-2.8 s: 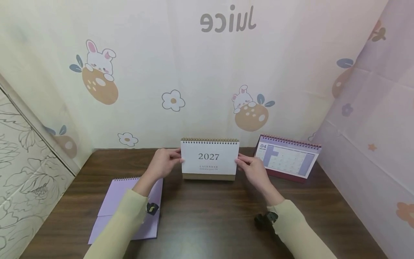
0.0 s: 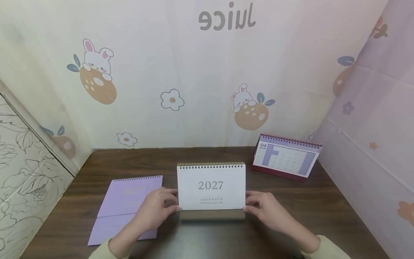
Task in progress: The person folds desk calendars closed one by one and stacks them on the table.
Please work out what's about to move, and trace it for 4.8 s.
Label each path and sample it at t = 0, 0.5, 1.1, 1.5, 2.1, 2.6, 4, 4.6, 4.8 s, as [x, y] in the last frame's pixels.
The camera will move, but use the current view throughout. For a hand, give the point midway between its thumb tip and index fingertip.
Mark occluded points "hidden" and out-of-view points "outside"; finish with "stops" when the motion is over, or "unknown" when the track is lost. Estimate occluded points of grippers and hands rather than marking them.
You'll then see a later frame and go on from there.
white desk calendar with tan base: [212, 191] [211, 195] [212, 200] stops
left hand: [186, 209] [188, 199] [190, 201] [190, 201] [195, 207] [207, 224] [188, 204] [189, 201] [189, 201]
right hand: [249, 209] [247, 208] [246, 205] [246, 205] [243, 205] [235, 219] [242, 206] [245, 212] [246, 212]

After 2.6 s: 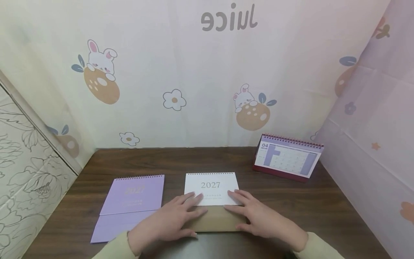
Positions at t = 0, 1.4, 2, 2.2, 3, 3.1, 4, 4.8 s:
white desk calendar with tan base: [213, 201] [212, 200] [212, 201] [212, 201] [209, 199] [207, 199] [162, 200] [134, 204]
left hand: [209, 223] [190, 203] [191, 200] [190, 200] [187, 197] [184, 197] [139, 197] [108, 199]
right hand: [236, 219] [243, 205] [246, 211] [247, 211] [245, 210] [242, 209] [196, 210] [168, 212]

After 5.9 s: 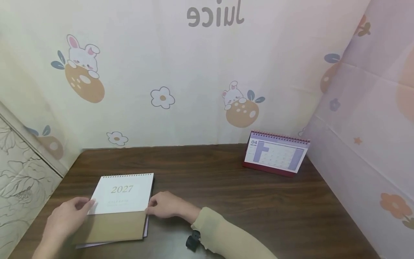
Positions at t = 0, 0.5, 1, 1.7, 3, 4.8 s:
left hand: [95, 201] [135, 184] [190, 177] [230, 159] [258, 133] [262, 129]
right hand: [153, 214] [171, 198] [204, 188] [281, 173] [315, 147] [320, 140]

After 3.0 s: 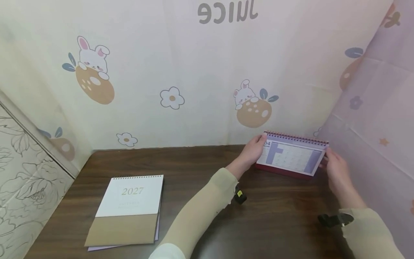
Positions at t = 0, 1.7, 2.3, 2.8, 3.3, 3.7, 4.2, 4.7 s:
dark red desk calendar: [291, 155] [295, 156] [296, 156] [295, 157] [296, 158] [299, 163] [294, 163] [293, 161]
right hand: [333, 148] [341, 142] [347, 143] [347, 150] [346, 152] [345, 157] [342, 160] [337, 159]

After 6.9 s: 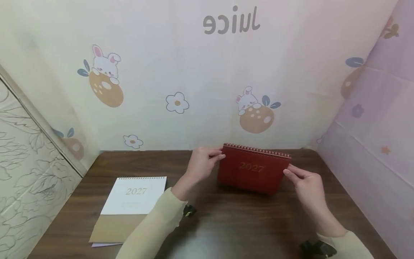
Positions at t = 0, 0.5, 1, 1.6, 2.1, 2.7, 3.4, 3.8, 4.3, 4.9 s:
dark red desk calendar: [253, 169] [227, 177] [216, 184] [214, 188] [214, 188] [215, 187] [216, 185] [216, 192] [216, 200] [216, 201]
left hand: [231, 155] [204, 168] [192, 176] [192, 190] [195, 199] [193, 199] [192, 196] [194, 194] [197, 199] [196, 201]
right hand: [292, 167] [264, 170] [253, 179] [250, 189] [249, 202] [251, 201] [252, 198] [250, 194] [249, 198] [250, 198]

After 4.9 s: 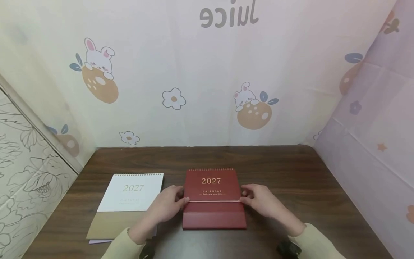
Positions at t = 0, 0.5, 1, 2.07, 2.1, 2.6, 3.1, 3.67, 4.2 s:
left hand: [193, 197] [198, 201] [210, 211] [207, 207] [206, 206] [194, 201] [193, 201] [192, 198] [182, 195]
right hand: [247, 195] [243, 200] [234, 212] [236, 210] [236, 209] [245, 201] [245, 205] [247, 204] [240, 201]

